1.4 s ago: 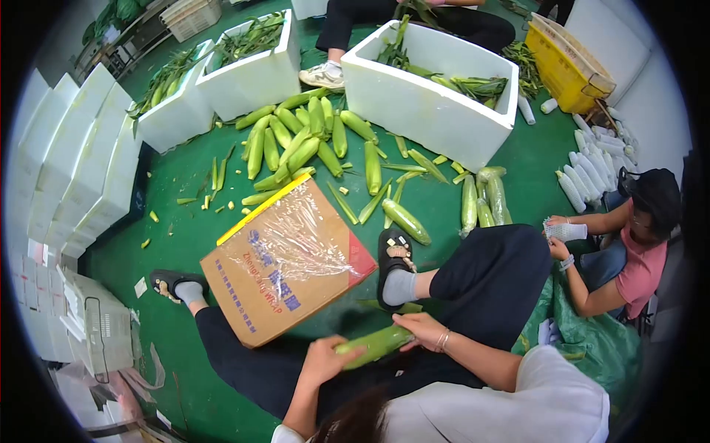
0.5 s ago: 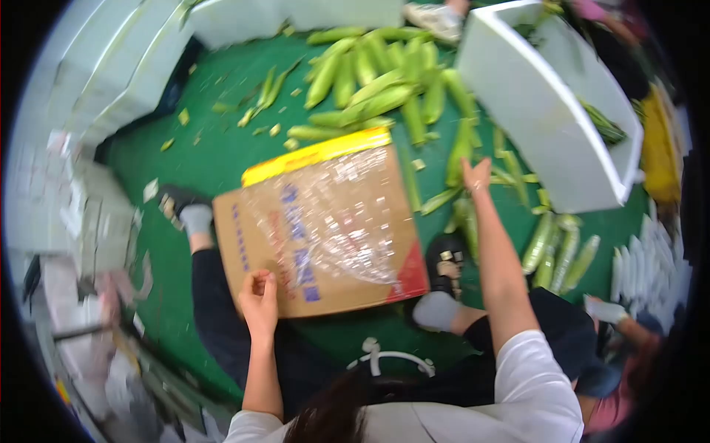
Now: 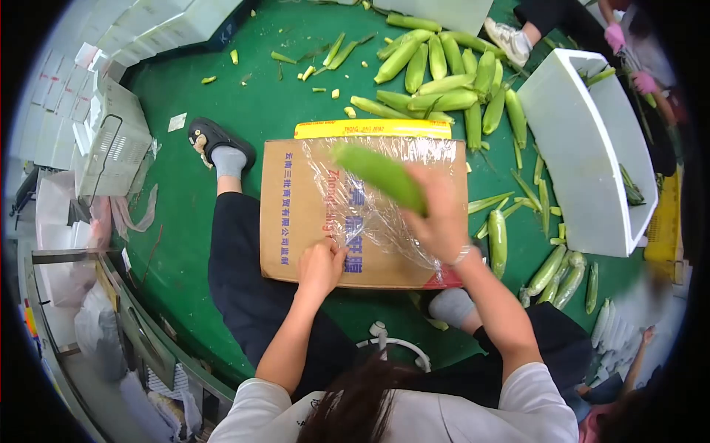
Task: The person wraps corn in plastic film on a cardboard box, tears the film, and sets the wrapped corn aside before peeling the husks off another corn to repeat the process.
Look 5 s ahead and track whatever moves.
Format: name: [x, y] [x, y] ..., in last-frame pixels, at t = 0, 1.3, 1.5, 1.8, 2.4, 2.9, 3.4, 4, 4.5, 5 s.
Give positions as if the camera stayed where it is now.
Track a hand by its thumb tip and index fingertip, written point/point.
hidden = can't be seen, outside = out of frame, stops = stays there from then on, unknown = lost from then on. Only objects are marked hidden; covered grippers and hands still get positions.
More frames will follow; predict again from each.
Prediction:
green ear of corn: [383, 177] [397, 273] [392, 285] [382, 309] [404, 298] [389, 406] [535, 351] [575, 332] stops
green ear of corn: [494, 111] [494, 111] [494, 111] [494, 111] [494, 111] [494, 111] [494, 111] [494, 112] [502, 143] [361, 253]
left hand: [345, 251]/[330, 253] [359, 274]/[355, 248] [355, 281]/[352, 254] [363, 296]/[363, 266] [383, 287]/[369, 257] [372, 373]/[357, 365] [517, 288]/[511, 291] [339, 237]/[330, 228] [341, 263]/[321, 260] [321, 261]/[323, 260]
right hand: [414, 209]/[421, 166] [423, 284]/[436, 270] [468, 279]/[470, 276] [385, 296]/[399, 279] [345, 248]/[339, 227] [390, 325]/[385, 312] [488, 321]/[467, 328] [483, 133]/[496, 134] [483, 163]/[493, 149] [379, 272]/[364, 242]

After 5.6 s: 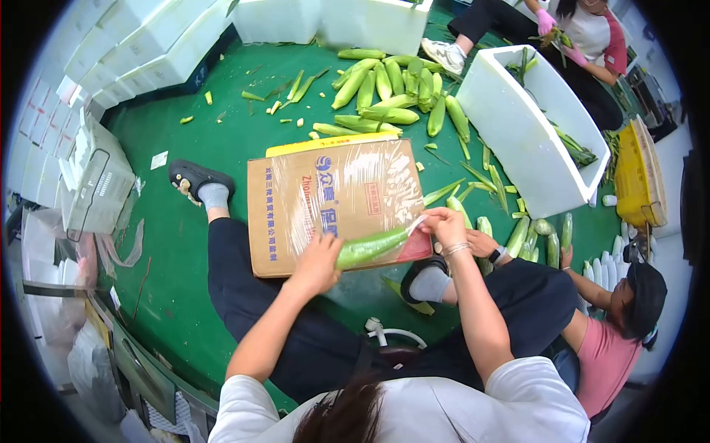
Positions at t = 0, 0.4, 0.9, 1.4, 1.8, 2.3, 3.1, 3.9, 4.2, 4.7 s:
green ear of corn: [372, 247] [350, 216] [406, 314] [424, 316] [632, 235] [530, 272] hidden hidden hidden hidden
green ear of corn: [436, 115] [436, 115] [436, 115] [436, 115] [436, 115] [436, 115] [446, 127] [344, 251] [389, 270] [384, 240]
left hand: [336, 271]/[340, 241] [343, 244]/[332, 210] [371, 285]/[355, 260] [352, 275]/[353, 289] [474, 269]/[473, 251] [345, 189]/[343, 184] [314, 227]/[296, 216] [309, 249]/[362, 238] [382, 282]/[392, 260] [364, 269]/[351, 242]
right hand: [422, 220]/[421, 214] [354, 200]/[360, 186] [335, 253]/[326, 224] [428, 284]/[410, 289] [537, 311]/[538, 306] [510, 276]/[506, 280] [456, 142]/[450, 125] [413, 269]/[410, 243] [434, 267]/[426, 253] [387, 258]/[391, 225]

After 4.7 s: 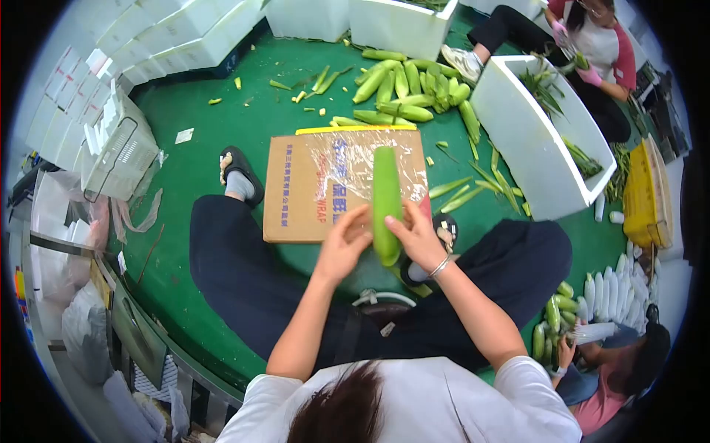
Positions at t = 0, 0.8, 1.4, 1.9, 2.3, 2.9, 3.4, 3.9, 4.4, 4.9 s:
green ear of corn: [386, 205] [362, 181] [373, 222] [373, 195] [399, 320] [452, 189] [523, 237] hidden hidden hidden
green ear of corn: [469, 120] [469, 120] [469, 120] [469, 120] [469, 120] [469, 120] [469, 120] [467, 110] [347, 159] [359, 193]
left hand: [365, 228]/[356, 203] [356, 179]/[349, 168] [364, 235]/[362, 206] [367, 203]/[358, 180] [384, 296]/[392, 321] [464, 150]/[465, 159] [341, 149]/[340, 146] [333, 201]/[315, 188] [329, 229]/[320, 230] [334, 175]/[335, 174]
right hand: [386, 217]/[393, 191] [370, 192]/[358, 170] [394, 218]/[400, 206] [355, 181]/[354, 176] [367, 223]/[359, 198] [462, 196]/[449, 203] [505, 175]/[505, 180] [463, 117]/[463, 124] [362, 181]/[362, 146] [369, 208]/[359, 182]

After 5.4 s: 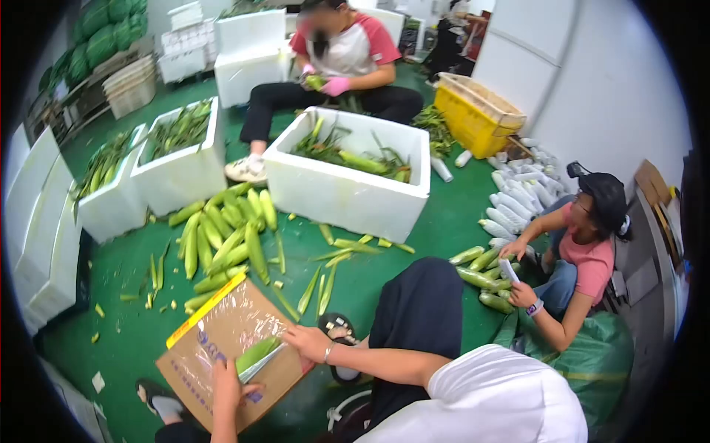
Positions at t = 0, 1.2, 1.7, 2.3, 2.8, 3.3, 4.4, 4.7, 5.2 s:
green ear of corn: [256, 354] [325, 406] [284, 377] [374, 276] hidden hidden hidden hidden hidden
green ear of corn: [256, 253] [256, 253] [256, 253] [256, 253] [248, 241] [204, 348] [251, 378] [229, 350] [356, 406]
left hand: [262, 388]/[237, 362] [308, 414]/[316, 416] [236, 364]/[230, 362] [337, 293]/[330, 291] [221, 396]/[210, 396] [225, 394]/[228, 400] [266, 400]/[249, 376] [237, 366]/[216, 350] [350, 430]/[350, 431]
right hand: [293, 351]/[284, 342] [252, 395]/[230, 374] [306, 355]/[303, 367] [359, 279]/[362, 284] [248, 262]/[264, 251] [238, 351]/[212, 337] [263, 366]/[263, 358] [214, 343]/[216, 342] [270, 386]/[258, 379]

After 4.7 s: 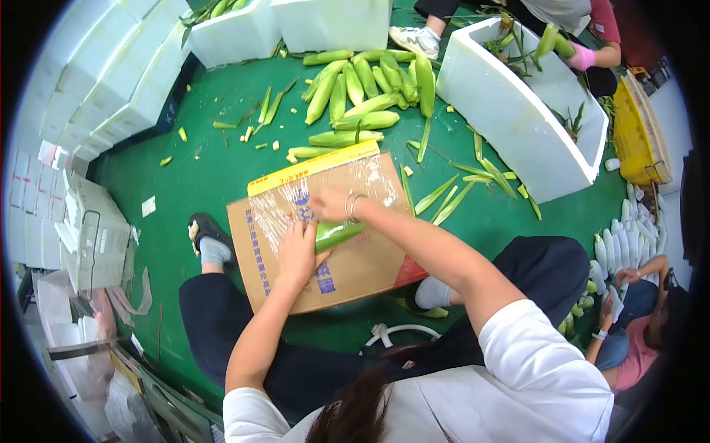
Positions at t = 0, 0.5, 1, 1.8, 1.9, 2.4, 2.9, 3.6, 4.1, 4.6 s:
green ear of corn: [337, 234] [439, 367] [490, 220] hidden hidden hidden hidden hidden hidden hidden
green ear of corn: [425, 83] [425, 83] [425, 83] [414, 101] [407, 110] [299, 216] [336, 242] [345, 247] [396, 333] [399, 287]
left hand: [328, 248]/[314, 221] [413, 386]/[406, 381] [483, 211]/[471, 212] [293, 268]/[269, 263] [303, 271]/[275, 267] [279, 256]/[283, 260] [331, 260]/[317, 229] [340, 261]/[324, 228] [381, 332]/[409, 356] [374, 232]/[380, 238]
right hand: [314, 210]/[315, 208] [353, 288]/[343, 271] [444, 267]/[448, 272] [406, 114]/[424, 115] [413, 112]/[415, 117] [348, 214]/[323, 195] [374, 250]/[372, 232] [339, 202]/[348, 189] [331, 264]/[317, 244] [421, 316]/[405, 320]

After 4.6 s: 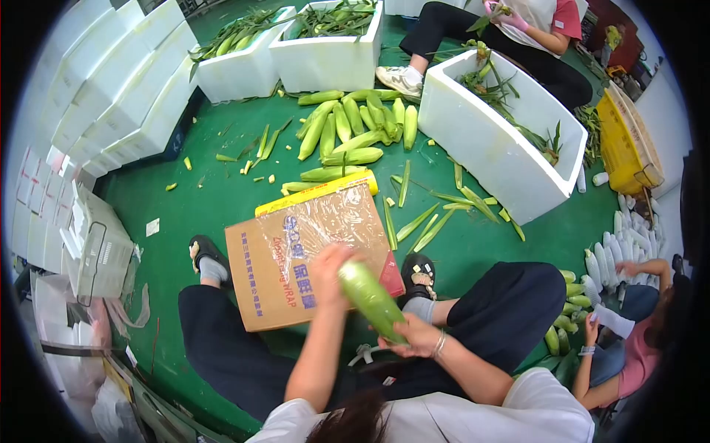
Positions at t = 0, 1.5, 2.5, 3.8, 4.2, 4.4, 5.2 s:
green ear of corn: [373, 301] [517, 255] [517, 255] [517, 255] [517, 255] hidden hidden
green ear of corn: [353, 157] [313, 265] [318, 280] [433, 241] [492, 258] hidden hidden
green ear of corn: [333, 174] [333, 174] [333, 174] [333, 174] [333, 174] [333, 174] [323, 128]
left hand: [341, 245]/[348, 251] [261, 270]/[266, 274] [324, 286]/[317, 263] [448, 248]/[436, 233] [435, 225]/[430, 214] [288, 228]/[285, 226] [293, 275]/[286, 279]
right hand: [387, 322]/[374, 327] [332, 267]/[312, 246] [333, 252]/[339, 233] [450, 255]/[441, 247] [517, 257]/[520, 262] [450, 185]/[457, 176] [335, 153]/[333, 119]

